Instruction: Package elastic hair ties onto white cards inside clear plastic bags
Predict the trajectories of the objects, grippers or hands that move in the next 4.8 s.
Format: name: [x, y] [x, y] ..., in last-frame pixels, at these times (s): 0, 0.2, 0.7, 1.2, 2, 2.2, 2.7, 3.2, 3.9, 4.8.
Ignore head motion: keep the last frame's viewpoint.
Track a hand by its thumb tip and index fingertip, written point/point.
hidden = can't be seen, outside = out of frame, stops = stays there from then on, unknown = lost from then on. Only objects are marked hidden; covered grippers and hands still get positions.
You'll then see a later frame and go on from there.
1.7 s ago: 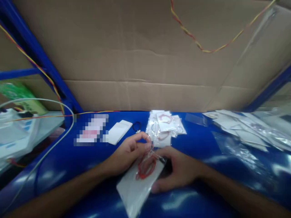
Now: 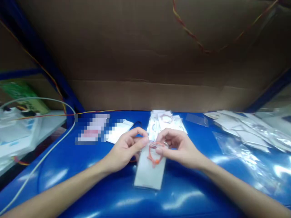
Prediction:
white card in clear bag: [151, 167] [149, 171] [141, 173] [145, 167] [151, 151] [151, 149] [152, 149] [149, 148] [144, 139] [165, 123]
orange-red hair tie: [156, 154] [154, 160] [147, 166] [144, 168] [151, 153] [151, 152] [151, 152] [148, 150] [144, 142] [165, 123]
white card: [119, 131] [119, 131] [119, 131] [119, 131] [119, 131] [119, 131] [119, 131] [119, 131] [119, 131] [125, 128]
left hand: [150, 139]/[146, 141] [149, 138]/[145, 143] [150, 139]/[147, 143] [147, 135]/[144, 139] [148, 136]/[149, 128] [147, 136]/[149, 132] [148, 135]/[147, 140] [146, 133]/[142, 138] [137, 124]/[134, 128] [133, 128]/[132, 123]
right hand: [156, 153]/[157, 144] [157, 164]/[154, 151] [153, 163]/[150, 149] [154, 153]/[153, 147] [158, 139]/[158, 134] [158, 138]/[161, 138] [156, 141]/[155, 134] [156, 139]/[156, 144] [153, 148]/[153, 149] [179, 115]/[180, 111]

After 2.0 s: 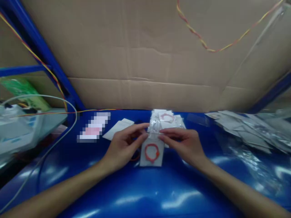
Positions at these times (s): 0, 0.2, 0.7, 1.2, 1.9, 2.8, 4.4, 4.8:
white card in clear bag: [152, 150] [152, 149] [153, 148] [150, 147] [146, 138] [167, 122] stops
orange-red hair tie: [152, 153] [152, 151] [152, 151] [150, 150] [145, 141] [167, 123] stops
white card: [119, 128] [119, 128] [119, 128] [119, 128] [119, 128] [127, 127] [130, 122] [130, 123]
left hand: [149, 135]/[150, 127] [149, 136]/[151, 131] [149, 134]/[148, 139] [147, 132]/[144, 137] [139, 123]/[135, 127] [134, 127]/[133, 122] [134, 127]/[130, 116] [134, 127]/[130, 116]
right hand: [159, 138]/[159, 133] [160, 137]/[162, 138] [157, 141]/[156, 133] [157, 138]/[157, 143] [155, 147]/[154, 148] [180, 114]/[181, 111] [200, 122]/[204, 114] unknown

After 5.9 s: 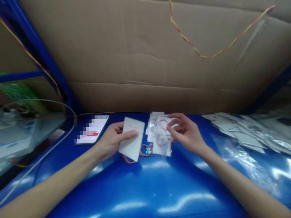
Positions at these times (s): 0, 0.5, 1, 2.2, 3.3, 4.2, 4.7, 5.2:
white card: [132, 139] [141, 155] [142, 159] [160, 132] [159, 132] [156, 142] [148, 147] [142, 153]
clear plastic bag: [163, 137] [148, 172] [134, 179] [134, 160] [135, 164] [136, 170] [140, 167] [138, 162]
left hand: [140, 133]/[138, 130] [148, 146]/[150, 148] [153, 156]/[149, 161] [145, 138]/[144, 131] [148, 143]/[147, 132] [152, 150]/[153, 137] [151, 146]/[151, 133] [149, 141]/[147, 129]
right hand: [168, 128]/[168, 119] [159, 142]/[153, 143] [153, 149]/[151, 150] [171, 129]/[167, 121] [166, 131]/[164, 125] [162, 135]/[166, 131] [158, 145]/[150, 133] [153, 154]/[145, 137]

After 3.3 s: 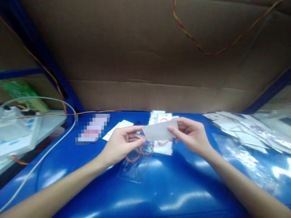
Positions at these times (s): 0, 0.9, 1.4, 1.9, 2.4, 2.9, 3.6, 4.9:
white card: [160, 131] [157, 141] [149, 146] [143, 152] [141, 157] [142, 154] [144, 159] [129, 132]
clear plastic bag: [136, 162] [137, 169] [141, 166] [139, 160] [141, 156] [143, 151] [145, 156] [128, 131]
left hand: [149, 142]/[148, 130] [153, 149]/[154, 136] [152, 145]/[152, 132] [150, 140]/[148, 127] [149, 142]/[149, 124] [152, 147]/[147, 118] [153, 151]/[161, 151] [128, 123]/[137, 121]
right hand: [168, 129]/[166, 124] [163, 134]/[168, 129] [160, 144]/[151, 131] [154, 152]/[146, 135] [152, 152]/[150, 142] [157, 138]/[158, 140] [157, 140]/[158, 142] [147, 154]/[146, 155]

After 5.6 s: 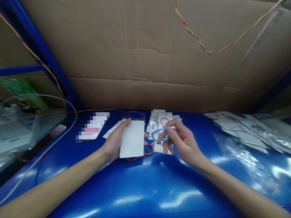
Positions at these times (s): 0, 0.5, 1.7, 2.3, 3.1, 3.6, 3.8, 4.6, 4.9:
white card: [132, 139] [139, 164] [147, 170] [139, 165] [137, 169] [135, 171] [136, 171] [142, 167] [143, 169]
clear plastic bag: [133, 136] [139, 161] [147, 165] [140, 162] [138, 166] [137, 167] [137, 167] [143, 164] [143, 165]
blue hair tie with charm: [159, 134] [150, 140] [152, 136] [153, 135] [152, 138] [150, 140] [150, 141] stops
left hand: [134, 121]/[145, 127] [151, 138]/[155, 140] [152, 139]/[150, 152] [150, 134]/[154, 143] [150, 134]/[154, 138] [149, 134]/[153, 137] [149, 134]/[151, 144] [147, 132]/[154, 132] [147, 132]/[154, 132]
right hand: [167, 128]/[166, 132] [158, 135]/[156, 134] [158, 144]/[156, 142] [160, 140]/[155, 137] [153, 143]/[153, 141] [154, 146]/[152, 142] [152, 149]/[151, 144] [151, 162]/[147, 141] [152, 160]/[148, 141]

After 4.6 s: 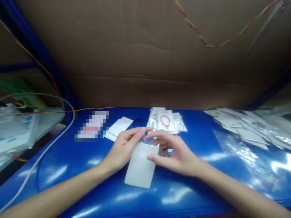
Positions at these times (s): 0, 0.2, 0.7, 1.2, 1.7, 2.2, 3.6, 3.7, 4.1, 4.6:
white card: [142, 165] [142, 168] [143, 168] [145, 164] [152, 164] [150, 151] [151, 154] [151, 154] [151, 152] [151, 149]
clear plastic bag: [142, 162] [143, 164] [144, 164] [145, 161] [152, 161] [150, 149] [151, 150] [151, 150] [151, 149] [151, 147]
left hand: [146, 130]/[153, 131] [147, 130]/[153, 131] [147, 132]/[148, 143] [144, 134]/[156, 129] [157, 149]/[160, 149] [152, 138]/[153, 137] [143, 132]/[145, 136] [143, 132]/[145, 136] [144, 135]/[145, 137] [152, 142]/[150, 135]
right hand: [150, 161]/[146, 140] [151, 159]/[147, 140] [152, 155]/[147, 131] [155, 149]/[152, 130] [158, 145]/[154, 135] [158, 135]/[157, 133] [165, 136]/[160, 136] [164, 135]/[160, 136] [156, 139]/[160, 142] [156, 140]/[159, 142]

